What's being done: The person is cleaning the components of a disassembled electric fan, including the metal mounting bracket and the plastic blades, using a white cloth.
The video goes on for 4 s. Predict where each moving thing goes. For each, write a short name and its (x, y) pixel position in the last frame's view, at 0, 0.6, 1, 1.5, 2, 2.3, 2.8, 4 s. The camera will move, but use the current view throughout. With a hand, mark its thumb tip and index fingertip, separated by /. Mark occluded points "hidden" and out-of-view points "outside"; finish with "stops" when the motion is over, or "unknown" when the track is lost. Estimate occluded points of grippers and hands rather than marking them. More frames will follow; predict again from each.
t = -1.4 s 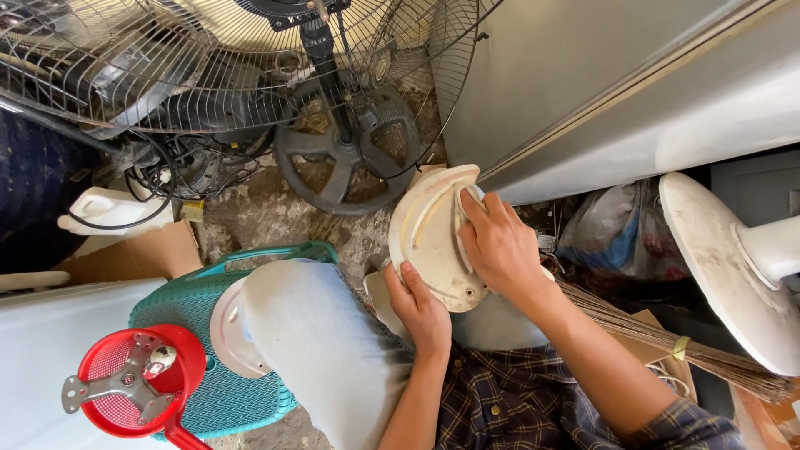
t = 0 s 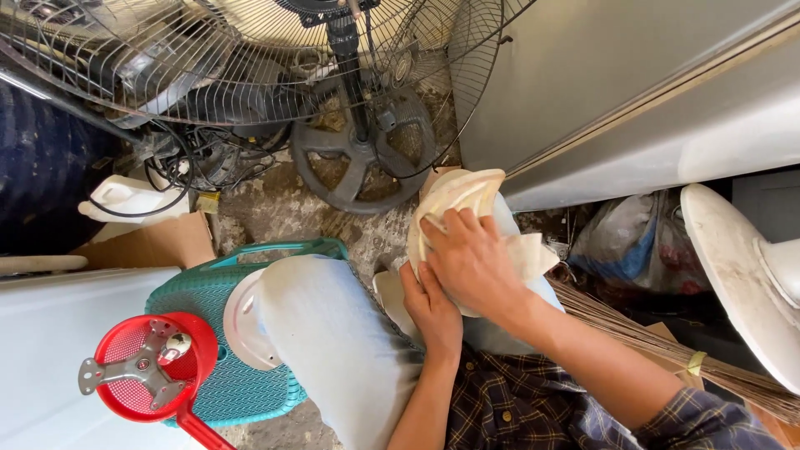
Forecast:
cream plastic fan blade: (455, 230) (467, 228) (465, 227) (433, 231) stops
white cleaning cloth: (520, 256) (535, 274) (529, 302) (521, 284) (490, 272) (491, 286) (497, 278) (482, 270)
left hand: (417, 268)/(428, 259) (410, 272)/(440, 243) (428, 266)/(416, 227) (429, 250)/(392, 233) (451, 242)/(403, 224) (450, 243)/(401, 230) stops
right hand: (439, 240)/(429, 216) (473, 301)/(465, 282) (529, 246)/(537, 269) (538, 269)/(531, 248) (490, 264)/(487, 250) (493, 276)/(492, 263) (498, 253)/(497, 244) (474, 243)/(471, 234)

